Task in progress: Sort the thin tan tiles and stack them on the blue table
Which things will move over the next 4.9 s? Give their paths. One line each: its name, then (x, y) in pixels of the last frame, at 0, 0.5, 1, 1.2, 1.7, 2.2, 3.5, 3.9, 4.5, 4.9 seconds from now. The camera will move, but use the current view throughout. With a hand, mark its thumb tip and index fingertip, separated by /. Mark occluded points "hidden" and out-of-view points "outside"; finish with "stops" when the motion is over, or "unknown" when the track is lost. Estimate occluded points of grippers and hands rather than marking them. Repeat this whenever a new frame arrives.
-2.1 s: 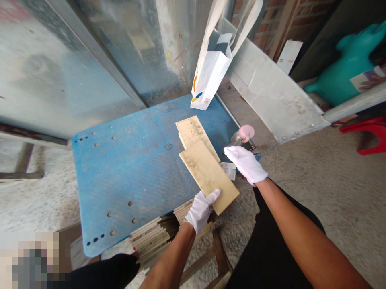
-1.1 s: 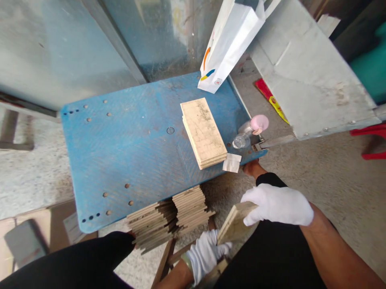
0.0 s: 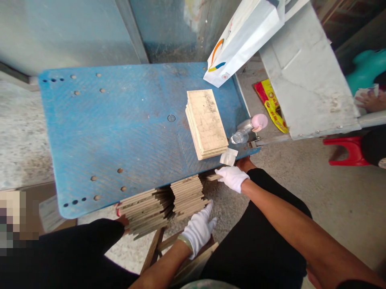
thin tan tiles: (213, 177) (211, 176) (209, 173) (209, 172) (211, 169) hidden (212, 169) stops
thin tan tiles: (207, 120) (207, 120) (207, 120) (207, 120) (207, 120) (207, 120) (207, 120) (209, 124) (215, 139) (204, 142)
left hand: (214, 219)/(210, 202) (215, 218)/(211, 201) (220, 211)/(215, 194) (219, 210)/(213, 193) (218, 202)/(212, 186) (214, 191)/(207, 178) unknown
right hand: (218, 180)/(215, 174) (213, 178)/(211, 173) (212, 175)/(211, 172) (213, 174)/(211, 171) (219, 161)/(221, 161) unknown

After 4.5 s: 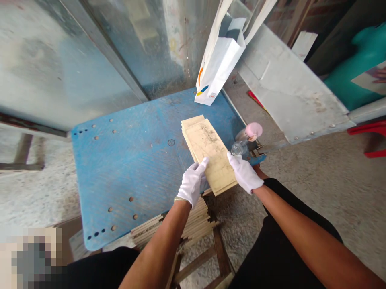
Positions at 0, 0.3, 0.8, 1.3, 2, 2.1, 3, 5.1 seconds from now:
thin tan tiles: (212, 157) (198, 163) (235, 211) (246, 220) (227, 197) (225, 197) (219, 194) hidden
thin tan tiles: hidden (203, 143) (203, 143) (203, 143) (203, 143) (203, 143) (203, 143) (214, 165)
left hand: (207, 159)/(209, 161) (198, 156)/(198, 151) (241, 221)/(242, 216) unknown
right hand: (233, 165)/(224, 154) (220, 162)/(219, 174) (240, 195)/(228, 166) (246, 220)/(245, 215) (227, 201)/(224, 193) (226, 201)/(223, 193) (223, 197)/(221, 192) (220, 173)/(221, 181)

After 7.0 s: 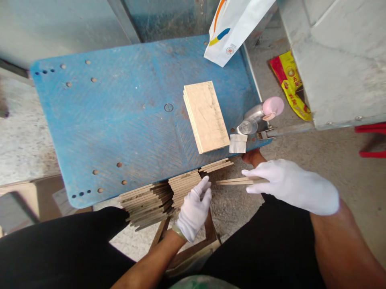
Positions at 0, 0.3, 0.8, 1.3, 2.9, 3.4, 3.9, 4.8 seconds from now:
thin tan tiles: (240, 181) (223, 178) (218, 179) (215, 178) hidden hidden hidden hidden
thin tan tiles: (207, 116) (207, 116) (207, 116) (207, 116) (214, 128) (212, 133) (210, 139) (253, 189)
left hand: (209, 193)/(207, 178) (194, 178)/(190, 168) stops
right hand: (251, 189)/(244, 178) (225, 184)/(224, 175) (221, 178)/(221, 177) (215, 181)/(218, 178) (229, 140)/(228, 149) unknown

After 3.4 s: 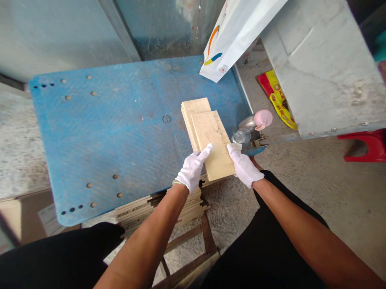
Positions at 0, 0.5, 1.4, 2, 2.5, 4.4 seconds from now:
thin tan tiles: (209, 143) (207, 149) (250, 196) (223, 186) (223, 184) hidden
thin tan tiles: (196, 107) (196, 107) (196, 107) (196, 107) (196, 107) (208, 132)

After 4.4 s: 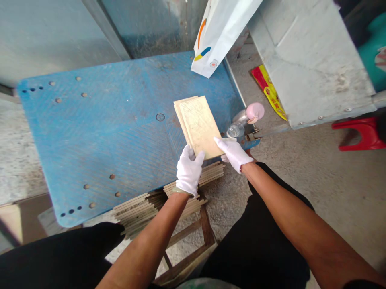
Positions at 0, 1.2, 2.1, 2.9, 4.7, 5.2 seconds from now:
thin tan tiles: (201, 128) (217, 163) (220, 187) (215, 183) hidden hidden
thin tan tiles: hidden (194, 126) (194, 126) (194, 126) (196, 127) (200, 135)
left hand: (202, 150)/(190, 144) (219, 162)/(216, 157) (216, 194)/(213, 179) (209, 186)/(207, 186) (197, 149)/(194, 140) (200, 141)/(199, 142)
right hand: (214, 139)/(217, 149) (244, 130)/(228, 130) (227, 193)/(219, 180) (217, 185)/(215, 178) unknown

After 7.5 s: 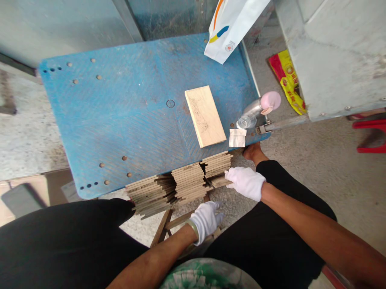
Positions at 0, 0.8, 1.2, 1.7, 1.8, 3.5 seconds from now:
thin tan tiles: (221, 181) (218, 180) (225, 172) (225, 172) (225, 172) hidden
thin tan tiles: (205, 116) (205, 116) (205, 116) (204, 115) (204, 116) (207, 132)
right hand: (228, 184)/(227, 177) (225, 183)/(223, 177) (228, 139)/(227, 136) (221, 129)/(221, 135) (221, 129)/(220, 135) unknown

